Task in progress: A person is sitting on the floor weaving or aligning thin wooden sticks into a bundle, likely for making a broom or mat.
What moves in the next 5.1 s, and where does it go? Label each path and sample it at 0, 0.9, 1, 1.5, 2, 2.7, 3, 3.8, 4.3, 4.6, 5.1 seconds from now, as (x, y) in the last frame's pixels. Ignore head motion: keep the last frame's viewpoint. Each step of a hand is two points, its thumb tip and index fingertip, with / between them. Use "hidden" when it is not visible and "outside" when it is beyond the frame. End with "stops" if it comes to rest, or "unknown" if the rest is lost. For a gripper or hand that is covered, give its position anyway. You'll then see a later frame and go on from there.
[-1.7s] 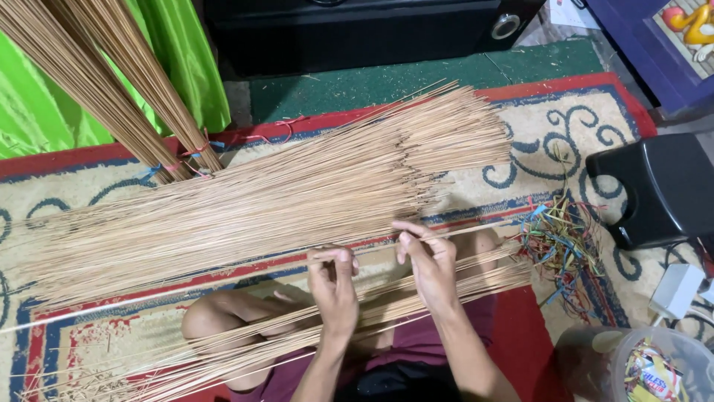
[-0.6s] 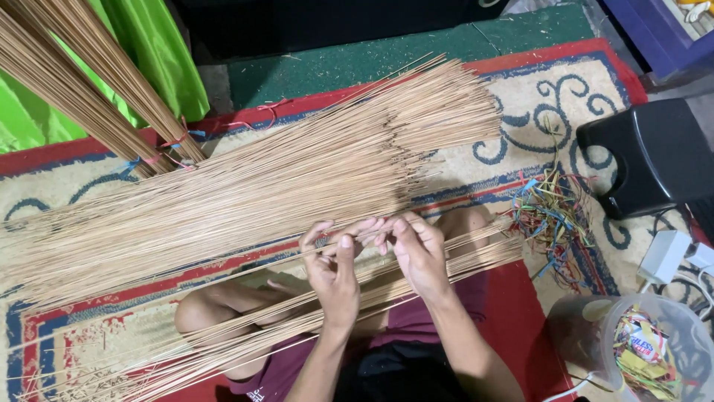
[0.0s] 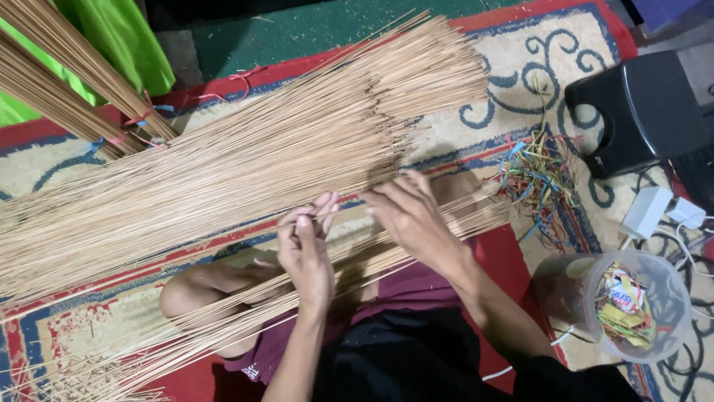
thin wooden stick: (178, 257) (227, 289) (227, 291) hidden hidden hidden hidden hidden hidden hidden hidden
thin wooden stick: hidden hidden hidden hidden hidden (287, 141) (290, 127) (368, 175) (339, 221) (330, 238) (357, 233)
left hand: (302, 216)/(310, 208) (285, 272)/(281, 271) (286, 275)/(287, 276) (307, 285)/(287, 300) (267, 183)/(268, 172) (271, 156)/(262, 146) (235, 155)/(229, 156) (203, 220)/(190, 241) (233, 253)/(246, 245) (242, 264)/(256, 263) (265, 261)/(276, 262)
right hand: (369, 206)/(363, 197) (438, 217)/(427, 214) (433, 220)/(423, 216) (422, 233)/(416, 220) (345, 147)/(343, 138) (329, 128)/(327, 130) (386, 97)/(392, 88) (383, 158)/(371, 168) (322, 217)/(316, 223) (329, 230)/(325, 236) (321, 237)/(312, 247)

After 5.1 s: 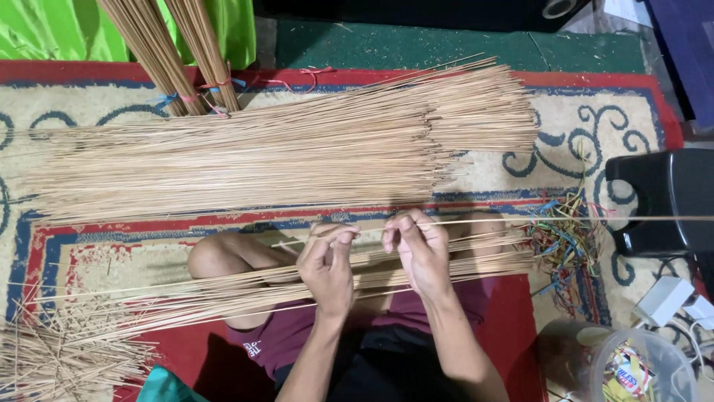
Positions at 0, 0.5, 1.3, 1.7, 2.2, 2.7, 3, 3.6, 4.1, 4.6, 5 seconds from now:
thin wooden stick: (441, 223) (437, 225) (435, 228) (431, 227) (411, 227) (396, 228) (385, 226) (392, 234) (346, 230) (325, 232) (327, 227)
left hand: (349, 227)/(357, 231) (346, 226)/(355, 223) (368, 229)/(377, 230) (375, 227)/(381, 225) (372, 224)/(378, 211) (357, 221)/(368, 231) (358, 221)/(370, 223) (370, 229)/(379, 233) (344, 224)/(358, 229) (356, 224)/(363, 231) (352, 222)/(358, 233)
right hand: (405, 219)/(391, 226) (413, 220)/(397, 224) (406, 227)/(404, 230) (420, 224)/(410, 224) (419, 224)/(410, 225) (415, 227)/(408, 229) (420, 225)/(411, 225) (412, 234)/(407, 234) (416, 232)/(408, 229) (424, 228)/(417, 228) (417, 227)/(412, 232)

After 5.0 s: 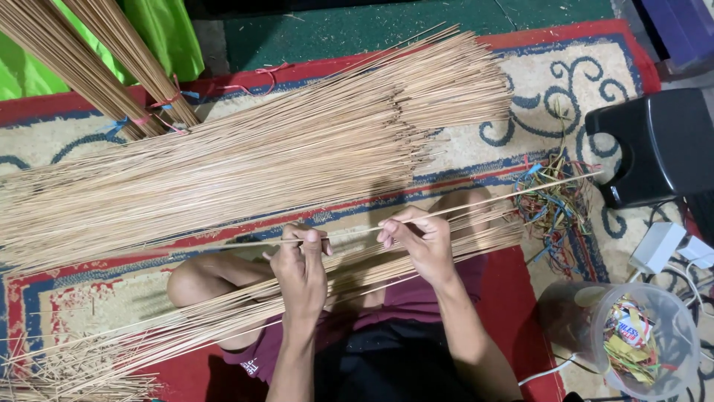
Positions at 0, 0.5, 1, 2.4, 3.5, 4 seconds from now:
thin wooden stick: (290, 240) (260, 243) (238, 246) (258, 277) (271, 269) (267, 261)
left hand: (313, 230)/(324, 239) (307, 225)/(318, 230) (317, 221)/(325, 228) (339, 244)/(354, 246) (337, 242)/(354, 247) (343, 237)/(344, 234)
right hand: (384, 222)/(381, 229) (406, 206)/(392, 211) (406, 203)/(396, 206) (414, 210)/(403, 219) (405, 222)/(406, 228) (407, 214)/(391, 222)

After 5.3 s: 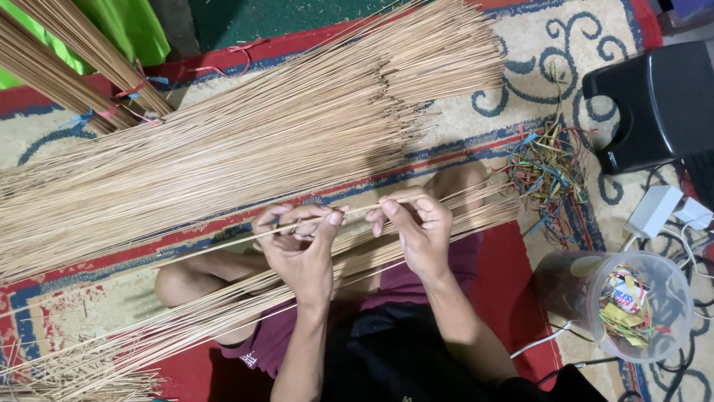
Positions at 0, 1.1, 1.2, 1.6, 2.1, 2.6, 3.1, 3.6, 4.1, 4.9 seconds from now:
thin wooden stick: (206, 250) (208, 243) (209, 239) (216, 251) (203, 255) (209, 275) (205, 266) (207, 263) (206, 274) (209, 272)
left hand: (336, 206)/(285, 205) (251, 221)/(277, 233) (254, 223)/(279, 229) (242, 234)/(263, 238) (289, 235)/(289, 226) (324, 226)/(330, 230) (317, 222)/(324, 225) (316, 219)/(324, 221) (326, 220)/(334, 221) (315, 219)/(324, 221)
right hand: (387, 201)/(383, 202) (426, 193)/(421, 194) (426, 197)/(421, 196) (426, 177)/(421, 192) (397, 205)/(395, 202) (387, 202)/(383, 212) (374, 213)/(371, 215) (373, 220)/(370, 199) (388, 199)/(385, 215) (389, 191)/(385, 176)

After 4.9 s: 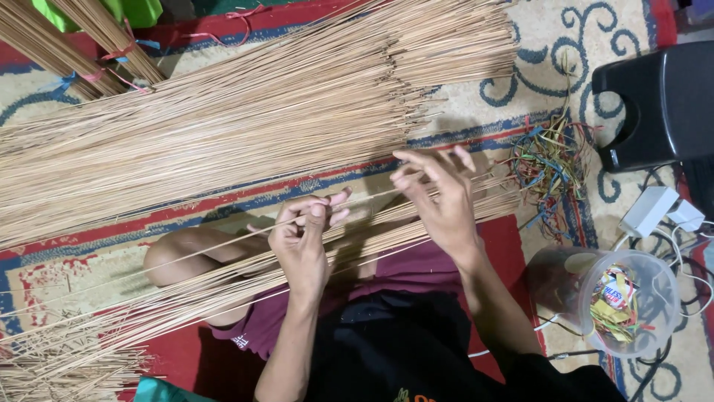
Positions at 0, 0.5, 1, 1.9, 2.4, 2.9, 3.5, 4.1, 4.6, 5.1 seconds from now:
thin wooden stick: (201, 252) (194, 257) (196, 251) (193, 248) (211, 233) (207, 237) (206, 237) (208, 245) (214, 247) (205, 240)
left hand: (317, 201)/(325, 203) (335, 204)/(340, 208) (326, 204)/(335, 206) (332, 205)/(339, 214) (277, 200)/(293, 206) (286, 204)/(300, 212) (286, 203)/(301, 209) (294, 206)/(306, 214) (281, 209)/(297, 213) (267, 208)/(281, 212)
right hand: (396, 175)/(392, 159) (375, 198)/(370, 199) (369, 215)/(364, 195) (383, 183)/(380, 191) (446, 148)/(418, 162) (395, 187)/(394, 187) (420, 156)/(407, 177) (389, 185)/(389, 191) (428, 144)/(419, 162) (390, 185)/(391, 180)

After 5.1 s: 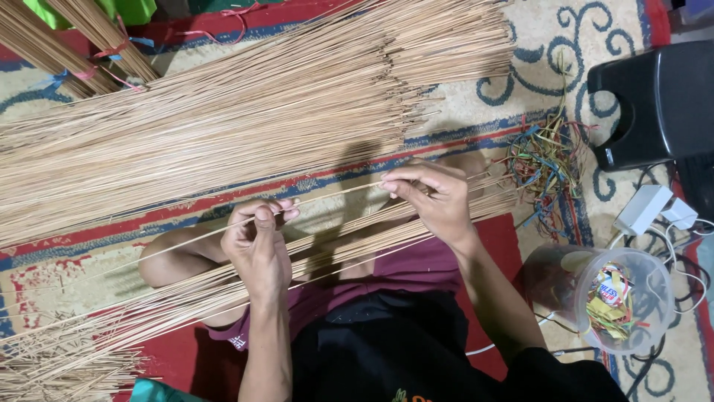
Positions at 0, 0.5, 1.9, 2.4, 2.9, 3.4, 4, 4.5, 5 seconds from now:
thin wooden stick: (195, 239) (197, 251) (192, 235) (202, 241) (199, 240) (194, 214) (191, 221) (182, 236) (240, 259)
left hand: (259, 206)/(274, 210) (284, 225)/(295, 230) (269, 205)/(284, 213) (283, 211)/(296, 217) (271, 213)/(286, 217) (275, 206)/(288, 217) (237, 199)/(253, 205) (285, 193)/(297, 198) (324, 218)/(315, 190)
right hand: (385, 183)/(386, 178) (392, 185)/(391, 197) (377, 202)/(373, 189) (405, 161)/(390, 185) (386, 194)/(383, 193) (380, 217)/(382, 225) (401, 182)/(398, 148) (391, 185)/(366, 172) (441, 181)/(432, 187)

